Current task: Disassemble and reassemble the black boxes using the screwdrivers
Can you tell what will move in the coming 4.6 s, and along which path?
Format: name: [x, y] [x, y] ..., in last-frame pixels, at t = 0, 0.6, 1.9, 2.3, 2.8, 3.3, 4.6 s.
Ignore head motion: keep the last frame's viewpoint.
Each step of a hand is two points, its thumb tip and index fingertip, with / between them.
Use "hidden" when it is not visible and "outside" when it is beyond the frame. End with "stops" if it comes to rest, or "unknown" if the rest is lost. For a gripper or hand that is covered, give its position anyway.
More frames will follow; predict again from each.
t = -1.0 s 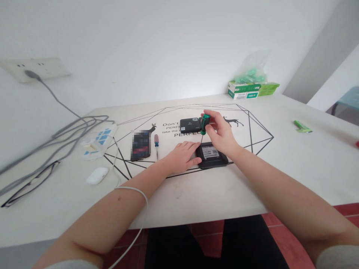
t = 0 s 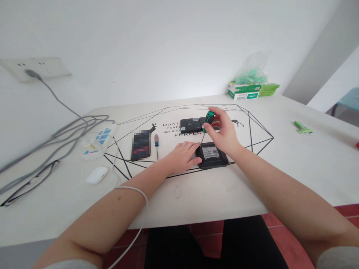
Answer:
green and black screwdriver: [206, 126] [208, 124] [203, 135] stops
left hand: [203, 158]/[202, 146] [184, 141]/[184, 143] [204, 165]/[199, 143] stops
right hand: [206, 124]/[207, 110] [208, 122]/[214, 109] [200, 136]/[199, 123] [196, 139]/[197, 127] [205, 134]/[199, 126] [209, 132]/[198, 126] [206, 133]/[204, 125]

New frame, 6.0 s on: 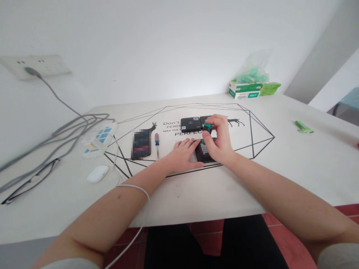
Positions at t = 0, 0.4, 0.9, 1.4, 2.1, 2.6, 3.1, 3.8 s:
right hand: [205, 133]/[205, 124] [210, 132]/[203, 120] [214, 130]/[202, 124] [196, 136]/[204, 124] [210, 133]/[200, 122] [203, 134]/[201, 122] [205, 136]/[206, 122] [209, 134]/[202, 122]

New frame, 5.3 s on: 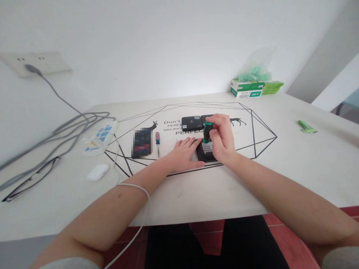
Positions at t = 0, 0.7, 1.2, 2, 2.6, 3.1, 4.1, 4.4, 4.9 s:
green and black screwdriver: [206, 135] [208, 133] [206, 134] [205, 134] [208, 132] [206, 133] [210, 132] [210, 131] [214, 129]
right hand: [214, 130]/[206, 122] [201, 132]/[206, 122] [210, 133]/[204, 119] [215, 129]/[205, 122] [204, 133]/[209, 121] [211, 132]/[203, 120] [206, 132]/[209, 121] [207, 127]/[210, 117] [211, 125]/[215, 113]

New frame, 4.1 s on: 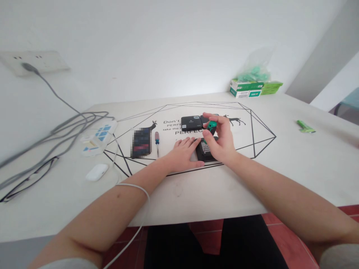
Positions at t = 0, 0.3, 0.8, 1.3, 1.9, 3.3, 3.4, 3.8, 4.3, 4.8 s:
green and black screwdriver: [210, 132] [210, 131] [213, 129] [216, 127] [221, 122] [220, 125] [220, 125] stops
left hand: [205, 163]/[200, 140] [205, 164]/[199, 139] [204, 156]/[203, 157] [195, 145]/[193, 148] [177, 140]/[179, 143] [205, 165]/[207, 146] [205, 166]/[207, 146] [205, 165]/[205, 144] [203, 162]/[198, 134] [200, 148]/[196, 133]
right hand: [205, 132]/[209, 121] [206, 128]/[209, 117] [210, 125]/[214, 114] [215, 121]/[220, 109] [218, 115]/[222, 108] [227, 116]/[219, 113] [227, 116]/[219, 113] [218, 115]/[221, 113] [225, 114]/[220, 111] [213, 116]/[223, 112]

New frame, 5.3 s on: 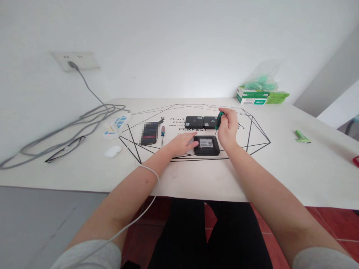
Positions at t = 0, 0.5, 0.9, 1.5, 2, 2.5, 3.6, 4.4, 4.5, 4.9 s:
left hand: [197, 142]/[196, 133] [196, 142]/[194, 139] [195, 141]/[194, 141] [196, 141]/[193, 142] [194, 133]/[192, 140] [196, 138]/[196, 137] [197, 140]/[199, 138] stops
right hand: [224, 115]/[218, 112] [213, 117]/[217, 113] [222, 116]/[217, 112] [223, 117]/[219, 111] [215, 119]/[224, 109] [213, 118]/[221, 110] [220, 116]/[220, 110] [211, 120]/[218, 110] [213, 120]/[220, 109] [216, 117]/[218, 109]

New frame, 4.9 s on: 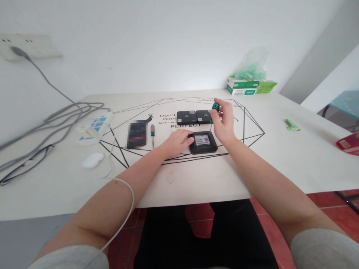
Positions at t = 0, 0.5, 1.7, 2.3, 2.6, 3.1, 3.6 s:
left hand: [193, 138]/[194, 135] [193, 138]/[194, 135] [193, 139]/[194, 134] [193, 139]/[193, 135] [193, 140]/[194, 135] [200, 156]/[193, 131] [200, 157]/[193, 132]

